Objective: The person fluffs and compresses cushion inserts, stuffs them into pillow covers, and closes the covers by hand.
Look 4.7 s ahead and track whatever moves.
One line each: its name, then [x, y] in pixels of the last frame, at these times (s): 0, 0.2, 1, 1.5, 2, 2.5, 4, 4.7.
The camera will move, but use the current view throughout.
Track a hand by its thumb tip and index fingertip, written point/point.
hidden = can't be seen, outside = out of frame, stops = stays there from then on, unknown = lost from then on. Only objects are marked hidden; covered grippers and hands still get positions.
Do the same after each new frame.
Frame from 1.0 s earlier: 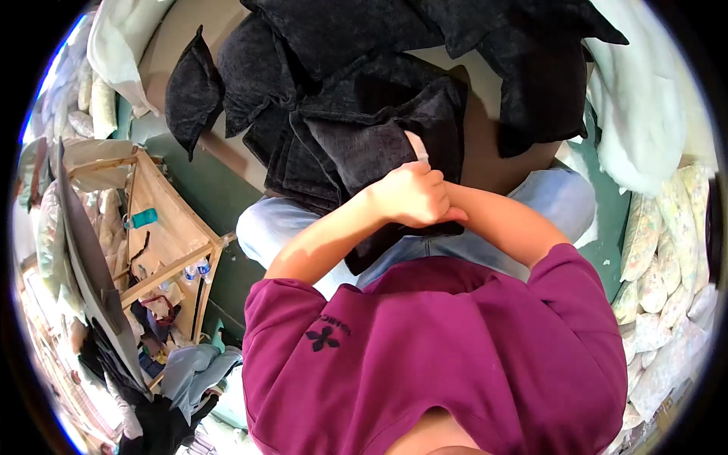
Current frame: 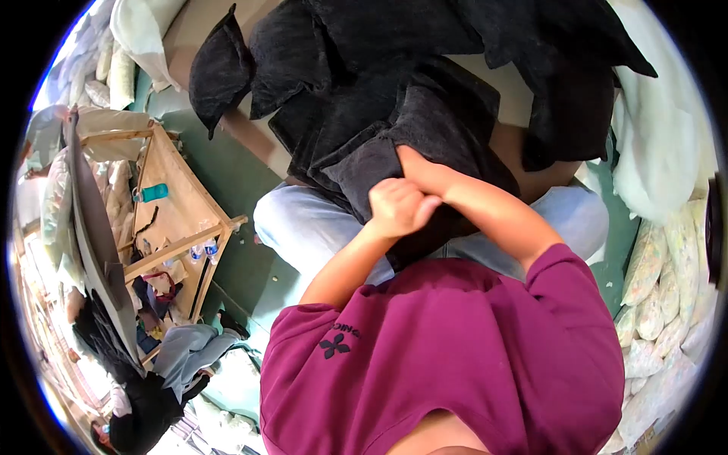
black velvet pillow cover: [419, 159] [413, 155] [456, 152] [455, 136] [462, 141] [460, 142] [447, 147] [421, 150]
white cushion insert: [403, 155] [388, 156] [460, 151] [464, 141] [468, 132] [467, 130] [477, 125] hidden
left hand: [434, 197]/[415, 206] [343, 162]/[359, 185] [431, 149]/[418, 141] [492, 171]/[474, 182] [443, 110]/[438, 117] [438, 113]/[436, 116] [438, 205]/[431, 226] [365, 181]/[350, 186]
right hand: [381, 174]/[374, 164] [413, 179]/[392, 156] [481, 172]/[493, 141] [450, 167]/[449, 139] [440, 185]/[445, 175] [443, 171]/[439, 165] [460, 175]/[462, 167] [480, 141]/[481, 142]

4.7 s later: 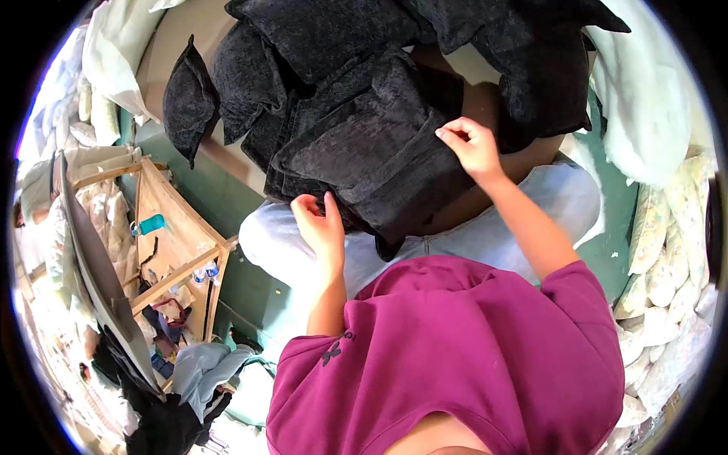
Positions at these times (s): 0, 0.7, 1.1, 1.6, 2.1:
black velvet pillow cover: [378, 154] [392, 149] [388, 146] [389, 140] [359, 102]
left hand: [329, 194]/[316, 201] [410, 132]/[408, 130] [427, 119]/[426, 118] [401, 197]/[391, 192] [231, 139]/[245, 135]
right hand: [438, 134]/[441, 134] [424, 124]/[420, 126] [428, 127]/[426, 123] [461, 118]/[451, 110] [448, 41]/[437, 36]

